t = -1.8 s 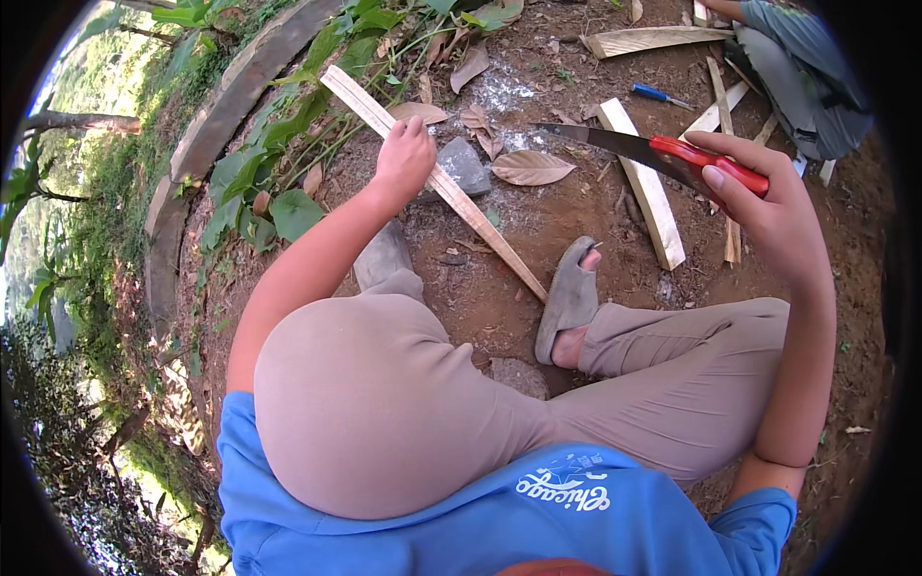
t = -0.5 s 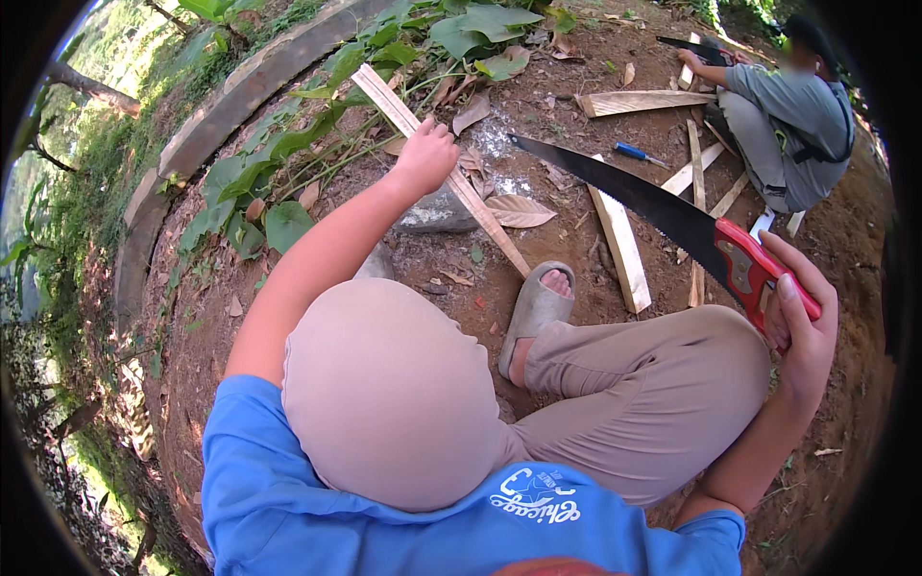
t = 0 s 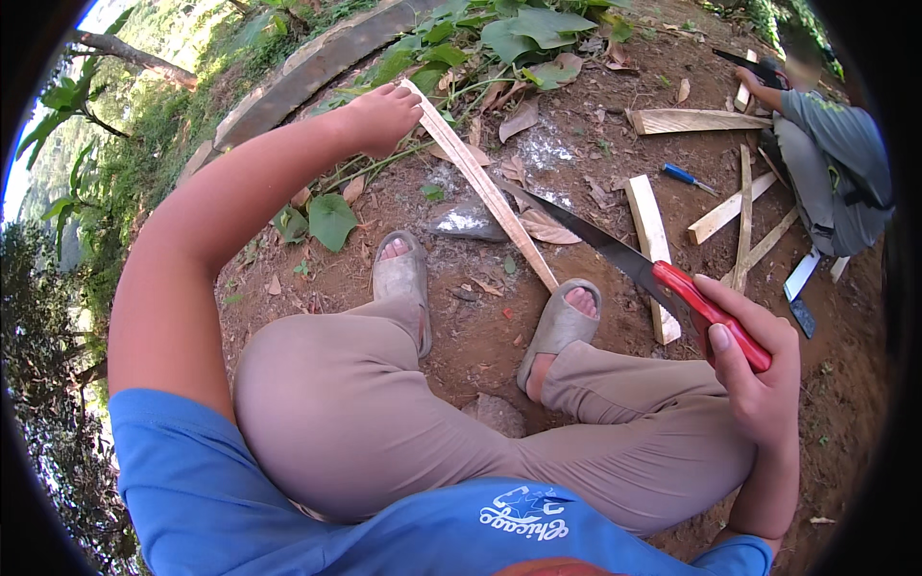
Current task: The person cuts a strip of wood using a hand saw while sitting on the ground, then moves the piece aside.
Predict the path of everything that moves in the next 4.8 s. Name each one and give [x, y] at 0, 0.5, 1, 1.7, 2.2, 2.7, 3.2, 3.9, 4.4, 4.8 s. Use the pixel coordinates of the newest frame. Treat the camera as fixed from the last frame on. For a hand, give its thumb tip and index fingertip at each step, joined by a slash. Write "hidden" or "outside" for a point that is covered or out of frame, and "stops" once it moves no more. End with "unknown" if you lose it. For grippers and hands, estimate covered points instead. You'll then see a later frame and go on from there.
red-handled hand saw: [645, 271] [663, 225] [659, 214] [696, 208] [669, 217] [590, 305] [583, 329] [574, 319] [582, 315] [587, 296]
long pale wood strip: [483, 183] [496, 179] [496, 179] [493, 181] [456, 194] [445, 193] [439, 194] [440, 194] [441, 195] [430, 194]
grey stone with white dust: [467, 220] [466, 221] [484, 227] [479, 239] stops
left hand: [386, 134]/[416, 111] [433, 248]/[420, 214] [478, 263]/[448, 248] [463, 142]/[465, 150] [436, 166]/[438, 174] [397, 116]/[387, 124] [402, 118]/[384, 120] [405, 117]/[394, 120] [405, 118]/[401, 123] [406, 119]/[386, 121]
right hand: [714, 334]/[704, 288] [720, 267]/[711, 231] [723, 257]/[708, 218] [750, 244]/[737, 220] [739, 258]/[723, 221] [672, 372]/[666, 336] [660, 400]/[655, 367] [654, 378]/[649, 343] [666, 404]/[669, 359] [667, 372]/[665, 339]

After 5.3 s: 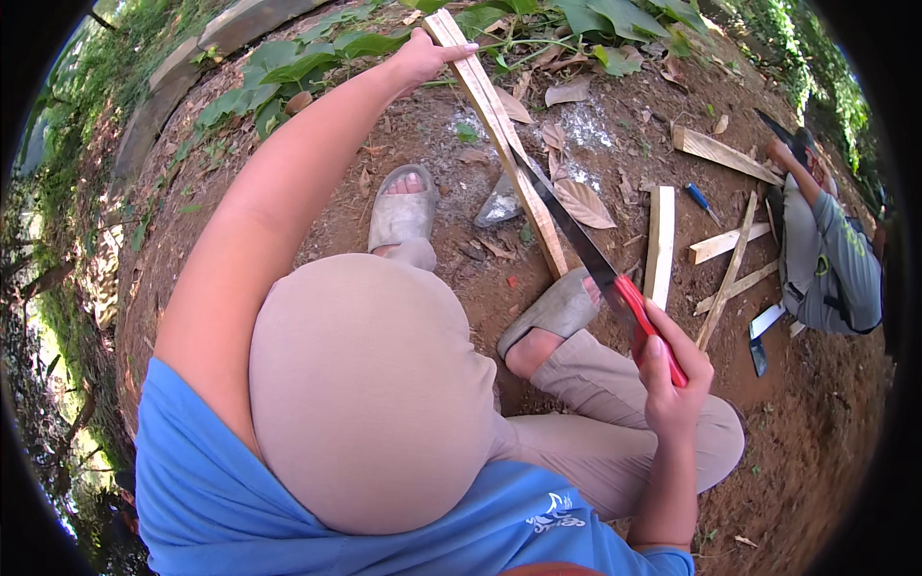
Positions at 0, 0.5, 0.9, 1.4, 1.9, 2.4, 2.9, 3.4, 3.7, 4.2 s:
red-handled hand saw: [602, 271] [563, 195] [564, 204] [591, 251] [550, 178] [526, 144] [518, 142] [514, 143] [515, 145] [498, 134]
long pale wood strip: [506, 143] [513, 147] [504, 143] [502, 144] [504, 140] [505, 141] [502, 142] [499, 139] [506, 138] [487, 132]
left hand: [477, 49]/[443, 41] [474, 49]/[459, 51] [473, 51]/[462, 59] [471, 52]/[459, 58] [475, 50]/[463, 60] [476, 51]/[466, 52] [462, 54]/[458, 55] [455, 48]/[455, 47] [462, 42]/[462, 42] [451, 43]/[448, 42]
right hand: [654, 338]/[652, 305] [587, 239]/[584, 210] [596, 252]/[591, 219] [630, 303]/[626, 266] [582, 220]/[577, 196] [548, 177]/[544, 154] [535, 168]/[531, 144] [530, 170]/[529, 146] [523, 168]/[524, 142] [510, 175]/[513, 132]

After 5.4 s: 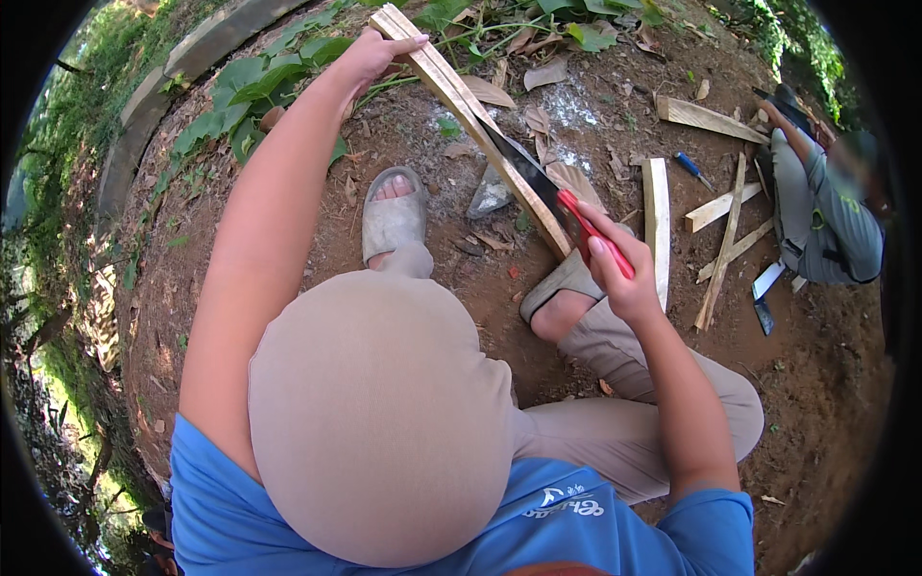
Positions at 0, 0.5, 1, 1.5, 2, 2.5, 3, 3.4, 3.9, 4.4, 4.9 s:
red-handled hand saw: [556, 196] [512, 149] [524, 149] [527, 169] [582, 236] [574, 222] [528, 166] [521, 155] [583, 223] [583, 236] [548, 187]
left hand: [427, 39]/[423, 45] [429, 42]/[420, 42] [426, 39]/[416, 38] [422, 40]/[414, 41] [419, 43]/[409, 45] [420, 42]/[411, 44] [425, 40]/[416, 46] [421, 42]/[414, 47] [412, 43]/[404, 50] stops
right hand: [587, 238]/[577, 208] [544, 191]/[534, 160] [552, 178]/[533, 155] [562, 196]/[543, 169] [631, 279]/[608, 252] [620, 265]/[599, 236] [571, 203]/[551, 178] [561, 185]/[541, 163] [629, 265]/[605, 238] [630, 279]/[608, 254] [589, 227]/[567, 201]

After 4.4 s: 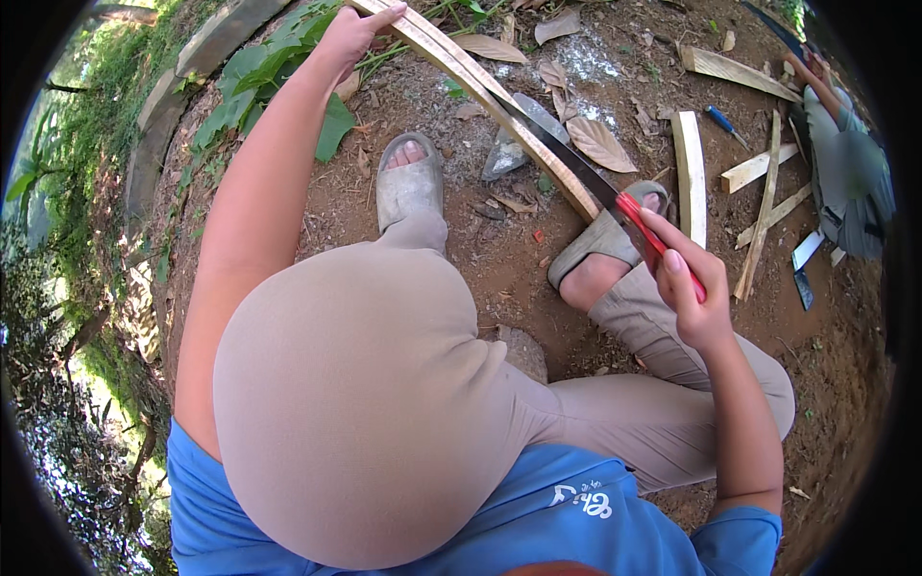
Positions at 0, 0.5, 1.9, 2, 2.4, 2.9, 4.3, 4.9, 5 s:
red-handled hand saw: [605, 193] [562, 141] [605, 188] [552, 137] [610, 194] [613, 198] [572, 156] [613, 198] [593, 161]
right hand: [660, 242]/[634, 213] [611, 183]/[585, 156] [659, 232]/[634, 198] [616, 172]/[589, 146] [674, 240]/[647, 207] [678, 244]/[650, 213] [628, 191]/[601, 163] [677, 242]/[655, 209] [643, 194]/[617, 168]

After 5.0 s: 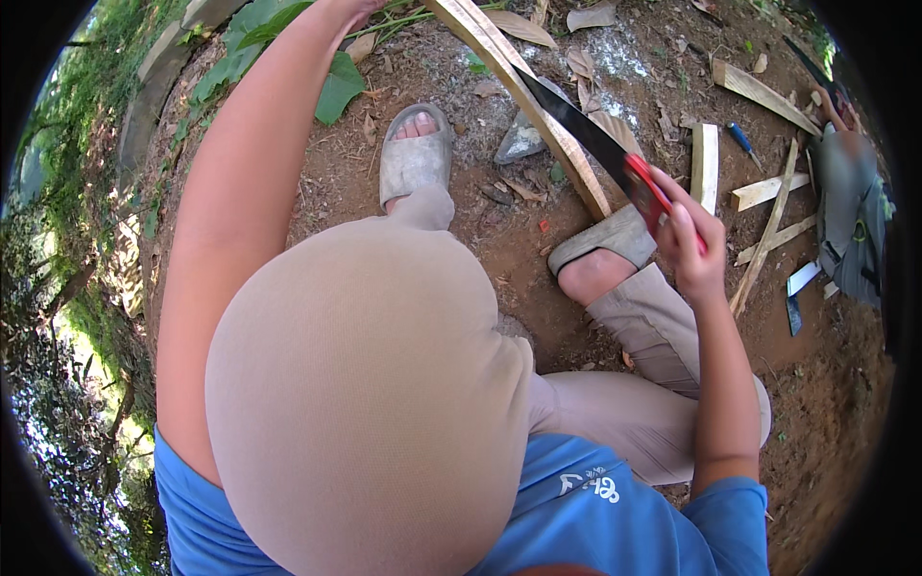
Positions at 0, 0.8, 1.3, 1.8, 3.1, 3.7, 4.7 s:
red-handled hand saw: [619, 164] [562, 108] [614, 181] [572, 122] [584, 134] [566, 130] [537, 141]
long pale wood strip: [524, 86] [523, 87] [533, 95] [521, 85] [530, 84] [514, 69] [502, 69]
right hand: [665, 207]/[642, 176] [614, 151]/[593, 124] [660, 230]/[642, 193] [620, 170]/[604, 135] [612, 172]/[610, 142] [580, 159]/[582, 126] [550, 182]/[558, 147]

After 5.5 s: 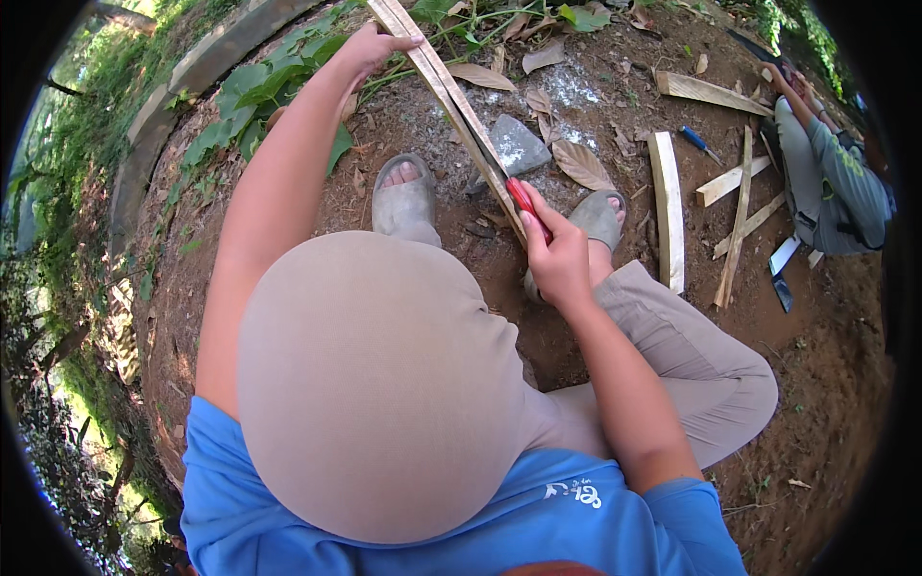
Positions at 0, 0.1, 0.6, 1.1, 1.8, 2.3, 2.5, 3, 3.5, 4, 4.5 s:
red-handled hand saw: [504, 179] [498, 170] [495, 157] [490, 158] [521, 227] [510, 207] [528, 232] [528, 231] [501, 185] [496, 163] [492, 164]
right hand: [526, 217]/[528, 185] [521, 210]/[522, 179] [516, 204]/[517, 172] [514, 210]/[515, 178] [543, 270]/[541, 236] [534, 256]/[535, 223] [556, 278]/[556, 246] [550, 277]/[551, 245] [525, 234]/[526, 205] [512, 215]/[515, 186] [514, 207]/[514, 179]

